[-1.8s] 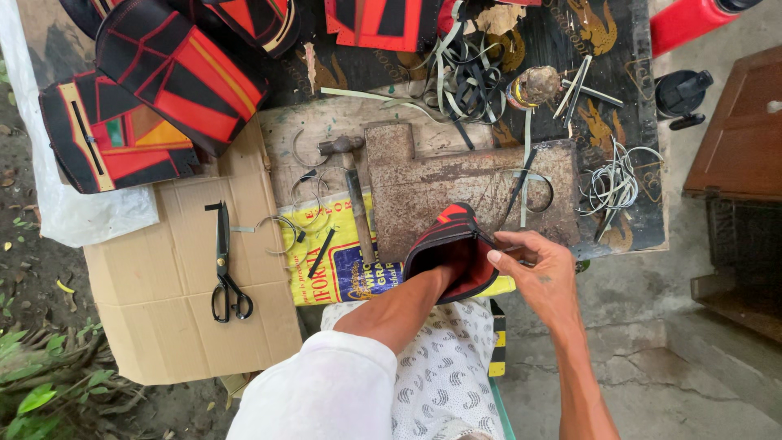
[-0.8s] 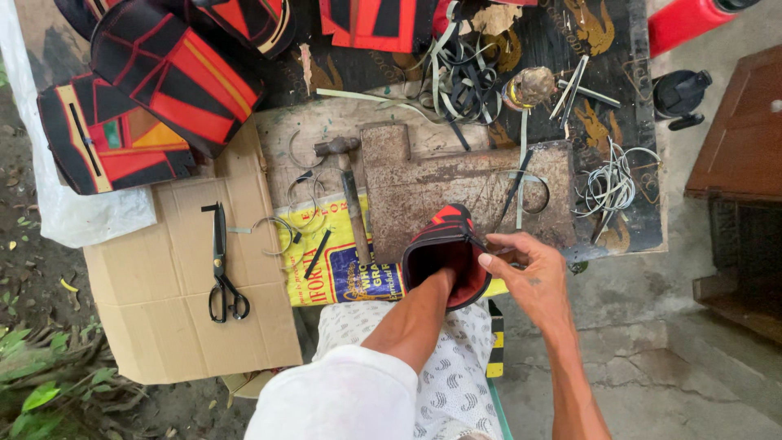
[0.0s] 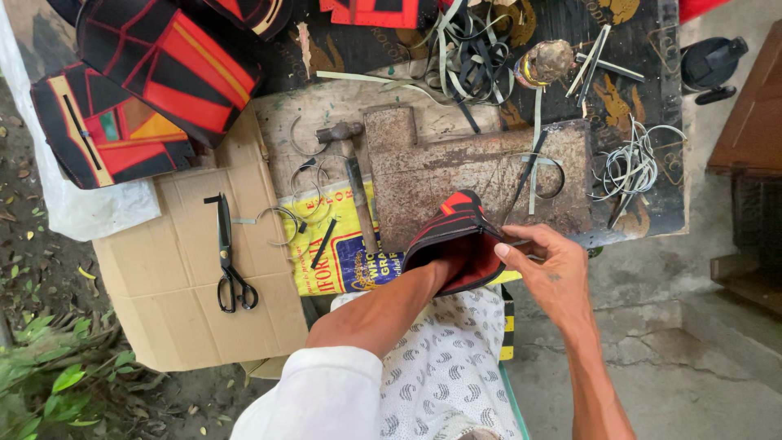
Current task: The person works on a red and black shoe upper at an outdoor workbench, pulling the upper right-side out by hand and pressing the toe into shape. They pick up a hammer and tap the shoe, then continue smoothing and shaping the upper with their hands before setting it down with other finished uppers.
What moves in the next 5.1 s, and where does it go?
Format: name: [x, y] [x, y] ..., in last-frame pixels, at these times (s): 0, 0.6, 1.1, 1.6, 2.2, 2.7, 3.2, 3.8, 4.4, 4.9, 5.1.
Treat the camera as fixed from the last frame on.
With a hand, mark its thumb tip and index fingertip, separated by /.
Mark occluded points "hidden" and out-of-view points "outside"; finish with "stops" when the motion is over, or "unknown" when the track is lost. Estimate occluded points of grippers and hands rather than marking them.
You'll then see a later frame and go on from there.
red and black shoe upper: [457, 242] [456, 243] [456, 243] [455, 244] [448, 240] [454, 241] [473, 241] [454, 210] [438, 210] stops
left hand: [458, 248]/[456, 226] [460, 253]/[458, 229] [458, 255]/[457, 231] [456, 257]/[455, 231] [453, 261]/[453, 232] [450, 269]/[449, 240] [438, 222]/[446, 208] [439, 215]/[451, 194] [445, 206]/[440, 206] [436, 201]/[433, 201] [434, 201]/[432, 201]
right hand: [500, 250]/[505, 229] [498, 253]/[501, 234] [498, 255]/[500, 235] [497, 254]/[499, 234] [489, 252]/[493, 233] [497, 244]/[500, 225] [509, 265]/[536, 223] [468, 238]/[478, 205] [471, 244]/[467, 193] stops

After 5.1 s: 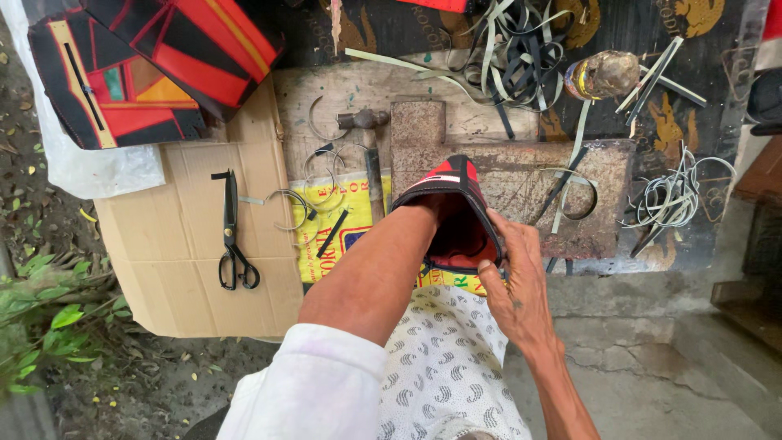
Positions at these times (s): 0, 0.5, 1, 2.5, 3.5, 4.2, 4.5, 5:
red and black shoe upper: [455, 215] [446, 204] [442, 202] [460, 217] [448, 216] stops
left hand: [453, 199]/[450, 198] [429, 255]/[430, 254] [474, 230]/[479, 213] [479, 223]/[491, 208] [460, 217]/[462, 220] [463, 204]/[481, 199] [472, 209]/[490, 208] [480, 211]/[497, 211]
right hand: [488, 266]/[492, 211] [483, 221]/[482, 191] [469, 213]/[461, 177] [504, 239]/[504, 206] [483, 237]/[482, 199] [483, 231]/[480, 196] stops

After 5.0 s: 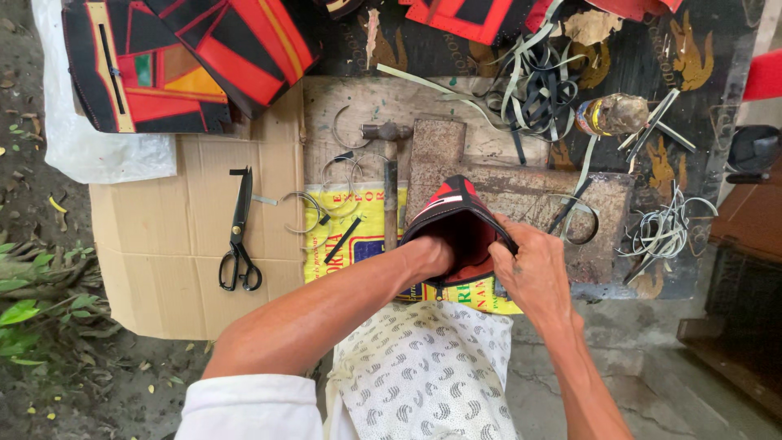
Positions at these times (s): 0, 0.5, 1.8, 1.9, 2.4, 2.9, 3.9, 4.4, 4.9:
red and black shoe upper: [457, 230] [457, 231] [474, 236] [486, 245] stops
left hand: [483, 231]/[499, 233] [482, 230]/[494, 230] [500, 243]/[505, 242] [507, 251]/[510, 250] [491, 246]/[494, 244] stops
right hand: [501, 245]/[498, 213] [502, 246]/[499, 213] [516, 236]/[514, 228] [530, 249]/[529, 254] [530, 257]/[525, 244] stops

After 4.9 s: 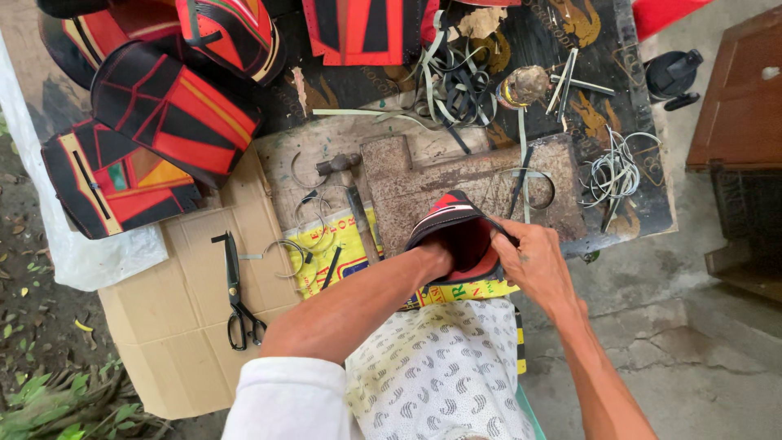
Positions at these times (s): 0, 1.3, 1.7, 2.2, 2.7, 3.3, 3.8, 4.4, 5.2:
red and black shoe upper: [456, 237] [456, 237] [450, 235] [448, 238] [442, 238] [451, 243] [453, 245] [435, 242] [437, 244]
left hand: [473, 242]/[476, 239] [472, 246]/[473, 242] [466, 243]/[468, 239] [464, 249]/[468, 247] [460, 247]/[463, 245] [421, 250]/[407, 227] [417, 254]/[419, 234] [446, 240]/[450, 231] [446, 237]/[448, 231]
right hand: [494, 232]/[485, 220] [495, 233]/[486, 215] [488, 230]/[483, 214] [485, 236]/[478, 214] [480, 237]/[476, 218] [490, 248]/[485, 227] [488, 260]/[490, 230] [477, 253]/[475, 220] [481, 261]/[476, 225]

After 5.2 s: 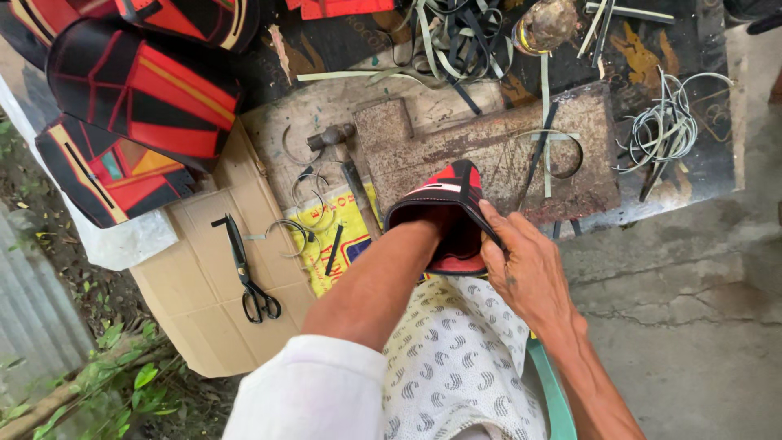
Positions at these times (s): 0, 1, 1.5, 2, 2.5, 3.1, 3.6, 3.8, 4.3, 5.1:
red and black shoe upper: [446, 216] [451, 203] [449, 205] [439, 170] [449, 175] [416, 173] [420, 171] [417, 170] [419, 191] [478, 174]
hammer: [353, 180] [353, 180] [353, 180] [353, 180] [369, 174] [359, 172] [330, 154] [270, 147] [385, 135] [420, 164]
left hand: [459, 204]/[462, 197] [470, 226]/[471, 224] [427, 274]/[436, 245] [427, 229]/[437, 212] [349, 135]/[345, 137] [350, 128]/[345, 137] [313, 134]/[326, 116] [199, 126]/[258, 104] [375, 189]/[394, 138] [421, 186]/[400, 153]
right hand: [490, 241]/[485, 200] [491, 217]/[485, 182] [494, 189]/[488, 173] [478, 156]/[473, 122] [425, 227]/[432, 209] [417, 238]/[399, 219] [419, 242]/[401, 216] [418, 239]/[399, 218] [418, 242]/[398, 224] [425, 211]/[410, 200]

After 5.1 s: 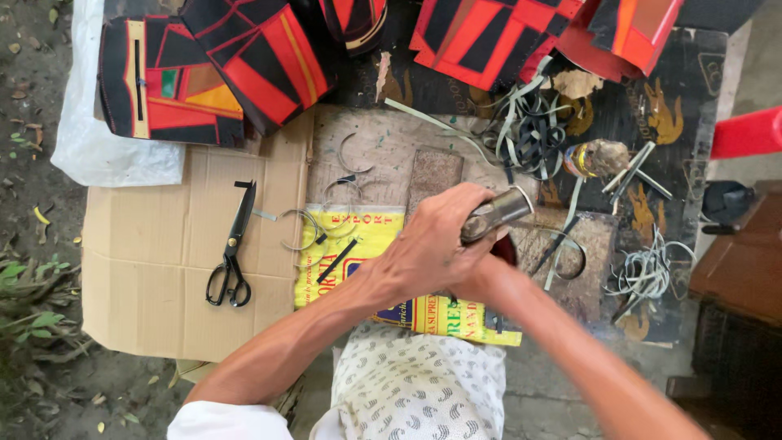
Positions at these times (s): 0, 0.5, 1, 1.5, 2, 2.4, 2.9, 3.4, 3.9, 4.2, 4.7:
red and black shoe upper: [501, 251] [509, 239] [477, 248] [483, 249] [495, 253] [486, 249] [464, 307] [487, 318] [493, 269] [495, 270] [487, 263]
hammer: [491, 218] [482, 236] [422, 190] [457, 208] [470, 207] [469, 195] [456, 235] [483, 243] [495, 191] [496, 193] [483, 202]
left hand: [496, 235]/[491, 201] [498, 248]/[488, 222] [443, 208]/[442, 140] [447, 229]/[464, 182] [464, 228]/[484, 184] [458, 215]/[490, 179] [451, 259]/[484, 219] [483, 269]/[521, 227] [501, 220]/[541, 171] [498, 222]/[543, 174] [485, 225]/[516, 186]
right hand: [442, 263]/[430, 248] [434, 223]/[430, 229] [427, 224]/[422, 221] [427, 223]/[418, 211] [450, 221]/[439, 210] [480, 319]/[483, 278] [452, 395]/[448, 359] [467, 399]/[460, 361] [467, 349]/[465, 318] [472, 347]/[469, 316] [477, 332]/[472, 302]

